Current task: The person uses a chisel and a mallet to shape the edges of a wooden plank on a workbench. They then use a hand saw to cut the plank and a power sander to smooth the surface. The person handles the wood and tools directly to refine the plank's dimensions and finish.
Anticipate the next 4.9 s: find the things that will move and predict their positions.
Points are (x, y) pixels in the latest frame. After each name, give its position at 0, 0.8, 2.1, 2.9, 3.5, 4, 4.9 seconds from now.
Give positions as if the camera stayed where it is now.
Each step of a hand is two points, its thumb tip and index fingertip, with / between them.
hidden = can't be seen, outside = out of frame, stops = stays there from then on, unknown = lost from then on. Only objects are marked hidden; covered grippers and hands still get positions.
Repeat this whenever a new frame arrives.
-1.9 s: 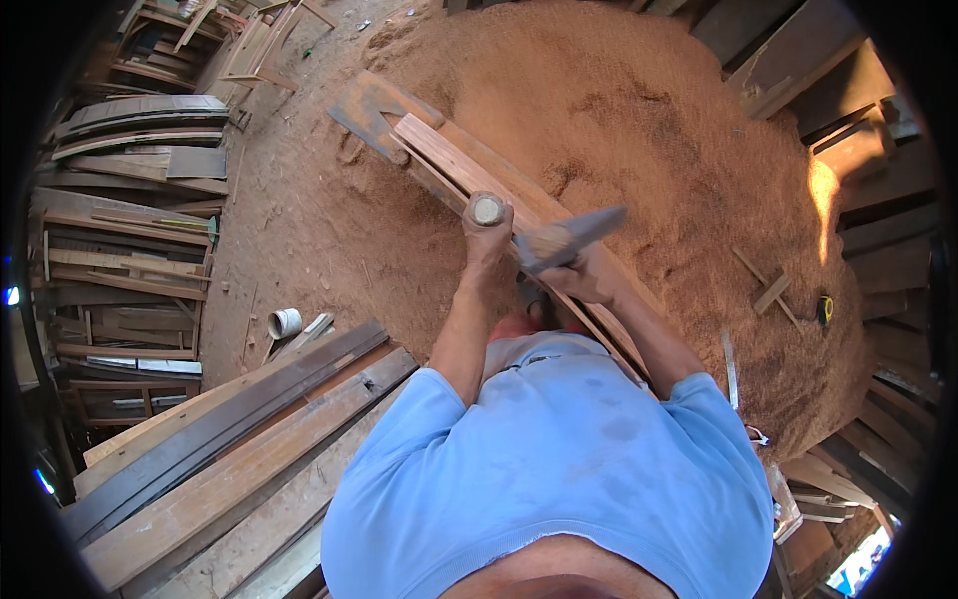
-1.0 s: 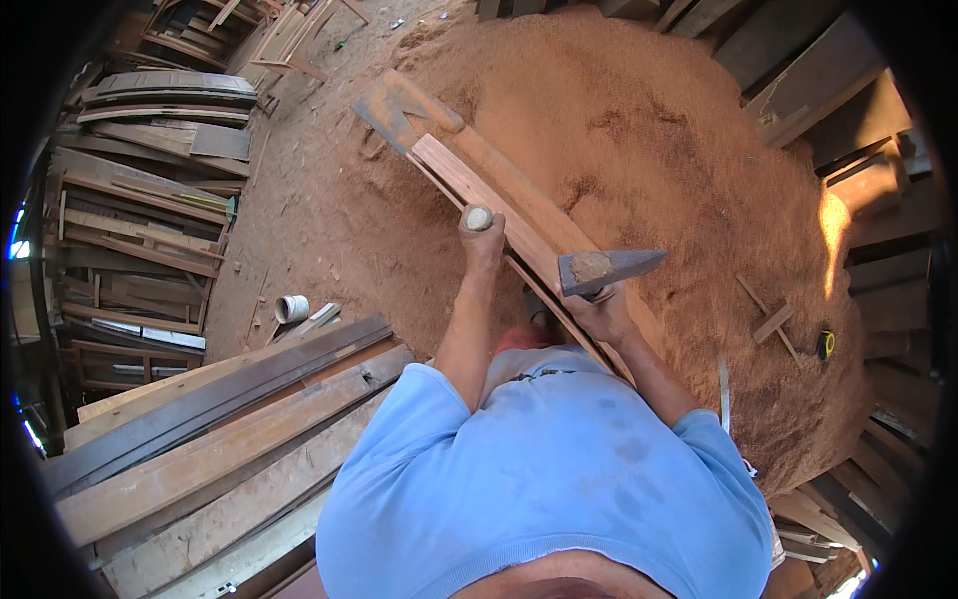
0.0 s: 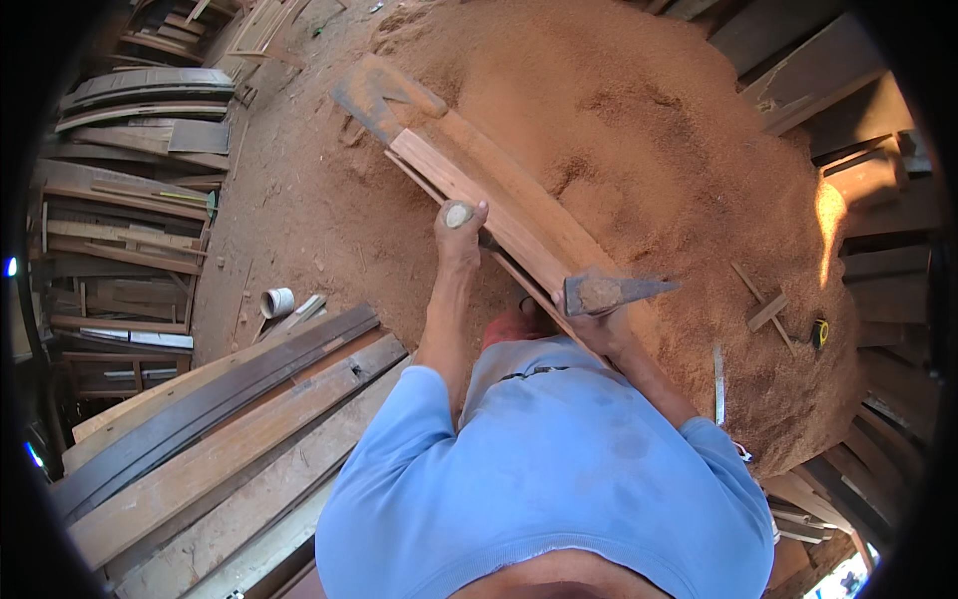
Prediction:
black-handled steel hatchet: (608, 298) (622, 278) (619, 304) (608, 291) (614, 291) (628, 291) (617, 282)
chisel with round pale butt: (460, 219) (524, 278) (454, 217) (541, 299) (546, 296) (559, 317) (485, 231)
left hand: (484, 206)/(471, 206) (530, 257)/(515, 255) (486, 209)/(471, 213) (555, 293)/(544, 285) (548, 284)/(541, 276) (557, 291)/(550, 278) (516, 224)/(509, 227)
right hand: (556, 301)/(567, 300) (567, 287)/(578, 287) (576, 316)/(575, 300) (577, 313)/(579, 293) (578, 312)/(582, 295) (587, 306)/(593, 290) (577, 297)/(576, 277)

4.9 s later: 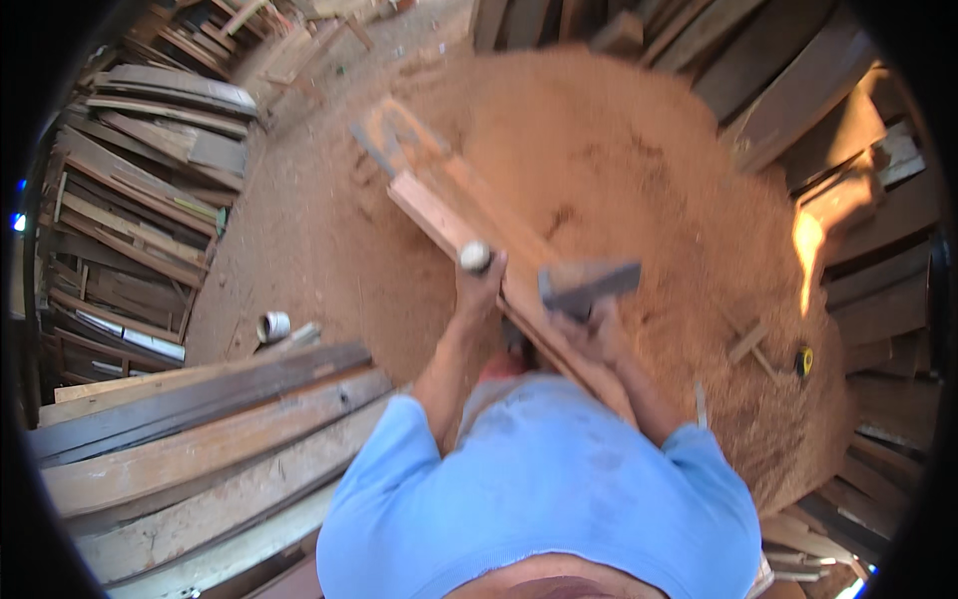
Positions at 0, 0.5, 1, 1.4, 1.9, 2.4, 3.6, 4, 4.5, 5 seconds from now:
black-handled steel hatchet: (585, 291) (655, 203) (528, 170) (521, 255) (526, 277) (596, 358) (640, 318) stops
chisel with round pale butt: (476, 259) (488, 275) (493, 282) (494, 290) (493, 291) (492, 293) (498, 290) (498, 288) (520, 284) (501, 258)
thick reddish wooden plank: (515, 286) (515, 286) (515, 286) (515, 286) (515, 286) (515, 286) (529, 294) (530, 295) (544, 295) (527, 260)
left hand: (504, 254)/(498, 256) (516, 269)/(510, 270) (522, 278)/(514, 269) (520, 280)/(515, 273) (521, 287)/(508, 273) (515, 282)/(506, 279) (520, 282)/(504, 272) (522, 281)/(512, 280) (542, 281)/(530, 280) (524, 252)/(511, 252)
right hand: (553, 314)/(554, 296) (550, 239)/(558, 242) (527, 227)/(530, 210) (539, 284)/(535, 264) (540, 308)/(536, 292) (552, 350)/(563, 338) (573, 357)/(590, 323) (562, 364)/(585, 327) (587, 375)/(609, 358) (571, 349)/(594, 337)

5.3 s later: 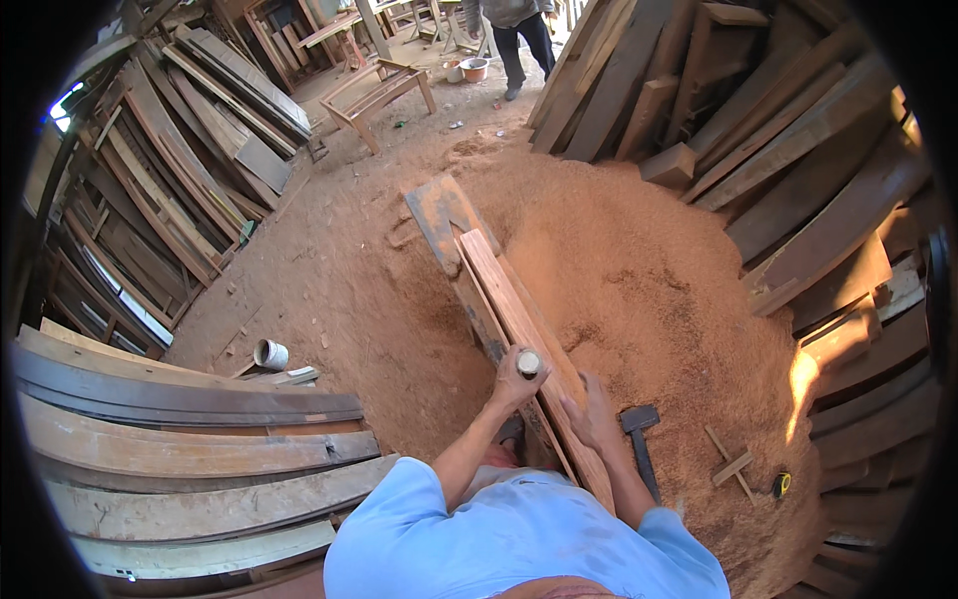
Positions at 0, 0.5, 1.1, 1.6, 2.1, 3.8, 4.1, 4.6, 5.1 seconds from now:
chisel with round pale butt: (528, 364) hidden hidden (520, 361) (530, 387) (539, 390) (538, 386) (513, 359) (497, 320)
thick reddish wooden plank: (552, 374) (527, 343) (525, 331) (548, 370) stops
left hand: (546, 368)/(531, 355) (532, 356)/(517, 342) (543, 360)/(524, 340) (537, 370)/(512, 359) (546, 398)/(532, 383) (551, 402)/(534, 392) (549, 398)/(533, 388) (528, 370)/(519, 358) (524, 316)/(519, 317)
right hand: (563, 401)/(581, 376) (487, 325)/(495, 322) (492, 336)/(498, 322) (568, 385)/(582, 369) (613, 451)/(627, 445) (444, 179)/(435, 143) (610, 377)/(618, 374) (633, 450)/(647, 435) (618, 423)/(622, 420)

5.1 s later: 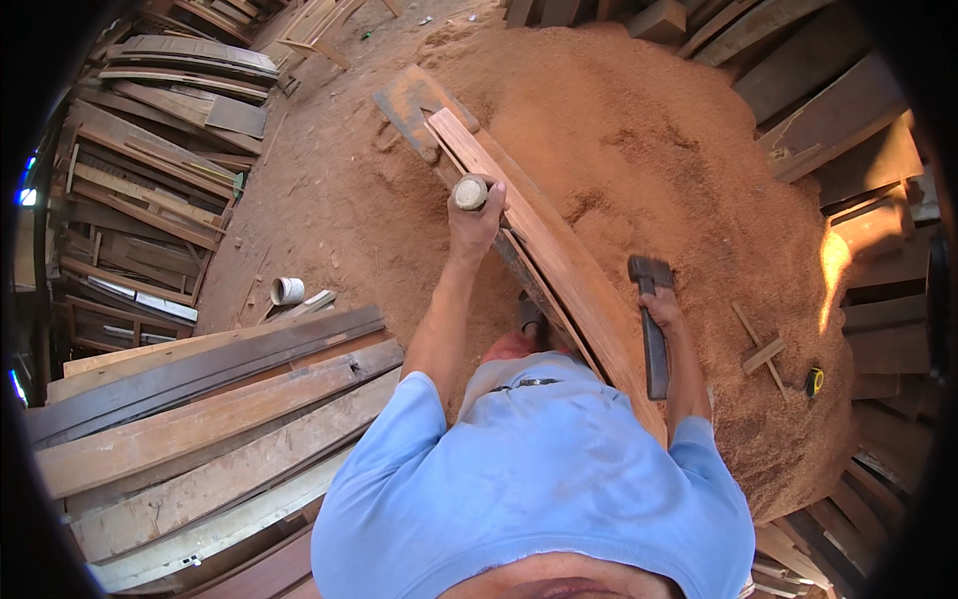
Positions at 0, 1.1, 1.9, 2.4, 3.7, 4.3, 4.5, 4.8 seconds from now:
black-handled steel hatchet: (653, 307) (545, 131) (612, 278) (606, 312) (605, 308) (609, 310) (609, 307) (592, 237)
chisel with round pale butt: (472, 195) (519, 218) (509, 225) (487, 199) (557, 294) (452, 156) (429, 130) (422, 126)
left hand: (501, 185)/(496, 187) (543, 215)/(531, 204) (538, 222)/(528, 219) (508, 190)/(498, 196) (572, 295)/(563, 285) (482, 150)/(475, 151) (453, 120)/(447, 121) (447, 118)/(441, 118)
right hand: (636, 298)/(640, 295) (556, 190)/(559, 165) (597, 299)/(604, 292) (599, 342)/(610, 329) (599, 342)/(610, 330) (601, 341)/(610, 332) (596, 332)/(606, 324) (575, 269)/(587, 260)

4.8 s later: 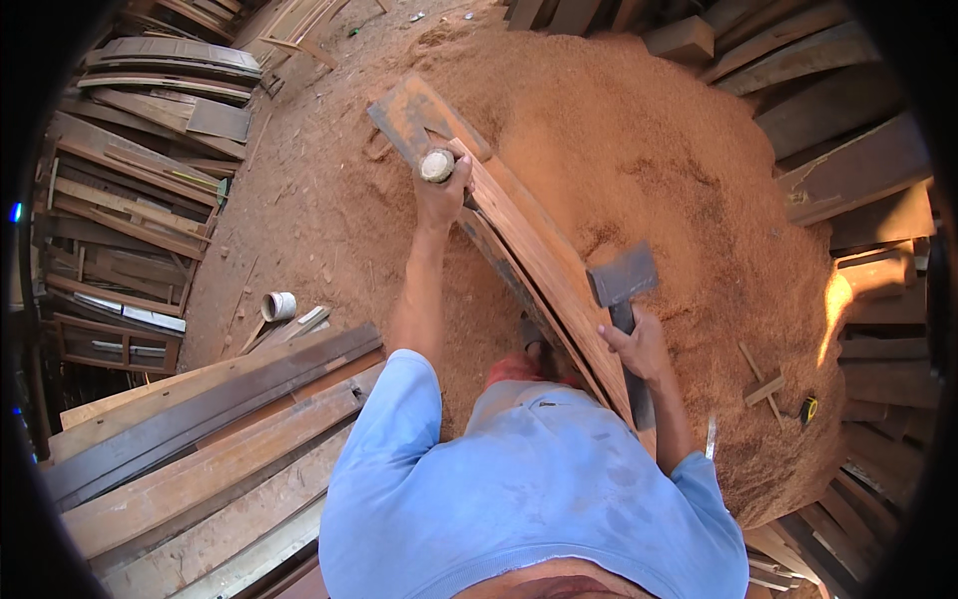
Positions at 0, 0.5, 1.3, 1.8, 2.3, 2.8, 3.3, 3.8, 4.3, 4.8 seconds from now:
black-handled steel hatchet: (624, 305) (640, 145) (501, 165) (555, 226) (604, 315) (597, 281) (618, 134) (534, 165) (609, 134) (531, 213)
chisel with round pale butt: (439, 168) (475, 184) (468, 204) (470, 208) (487, 227) (437, 173) (471, 201) (452, 184) (469, 202) (495, 243)
left hand: (467, 159)/(460, 158) (499, 183)/(492, 177) (495, 196)/(488, 184) (492, 196)/(479, 189) (502, 206)/(491, 204) (463, 155)/(454, 160) (494, 187)/(483, 188) (480, 178)/(474, 181) (495, 185)/(484, 191) (518, 224)/(507, 222)
right hand: (602, 329)/(611, 316) (540, 184)/(554, 156) (500, 186)/(509, 167) (543, 251)/(554, 233) (601, 339)/(614, 324) (578, 298)/(590, 276) (524, 172)/(539, 149) (526, 217)/(535, 186) (560, 177)/(569, 139) (532, 226)/(538, 210)

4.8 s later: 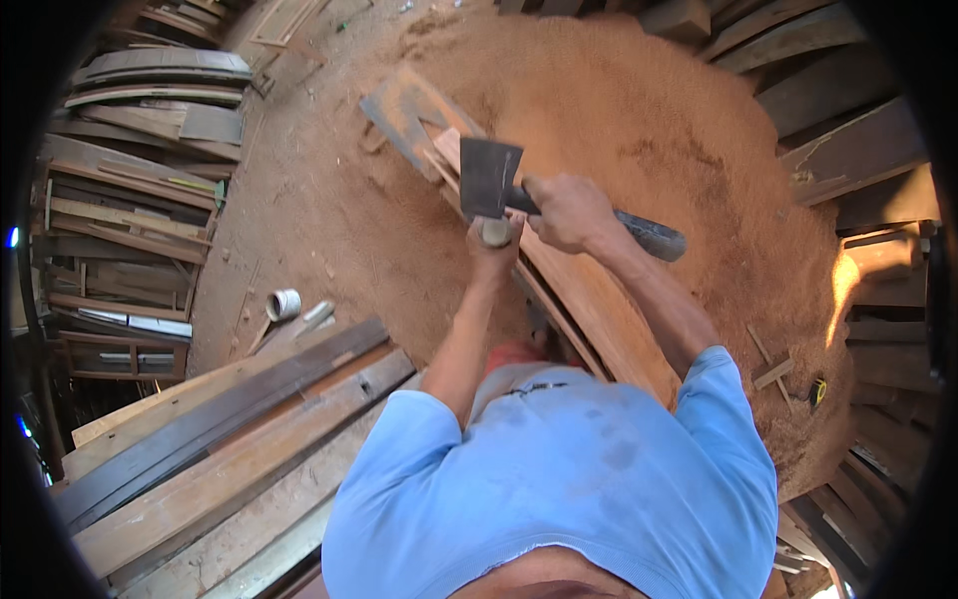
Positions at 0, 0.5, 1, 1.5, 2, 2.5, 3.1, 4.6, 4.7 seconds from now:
black-handled steel hatchet: (531, 199) (573, 143) (563, 236) (673, 289) (669, 302) stops
chisel with round pale butt: (495, 232) (474, 204) (511, 253) (520, 268) (627, 303) (704, 304) stops
thick reddish wooden plank: (567, 274) (567, 274) (567, 274) (567, 274) (580, 281) (573, 281) (593, 310) (535, 262) (535, 262)
thin split wooden board: hidden hidden hidden (539, 308) (550, 299) (554, 307) (553, 336) (315, 299) (293, 291)
left hand: (518, 212)/(507, 210) (499, 192)/(490, 194) (536, 238)/(524, 228) (551, 253)/(536, 247) (597, 326)/(586, 286) (586, 323)/(577, 317) (553, 344)/(555, 330) (316, 326)/(318, 305) (296, 323)/(300, 302)
right hand: (532, 215)/(537, 197) (542, 206)/(551, 169) (565, 253)/(570, 232) (655, 278)/(671, 271) (635, 277)/(620, 271) (677, 335)/(682, 326) (658, 402)/(671, 387) (450, 305)/(470, 303) (432, 291)/(451, 279)

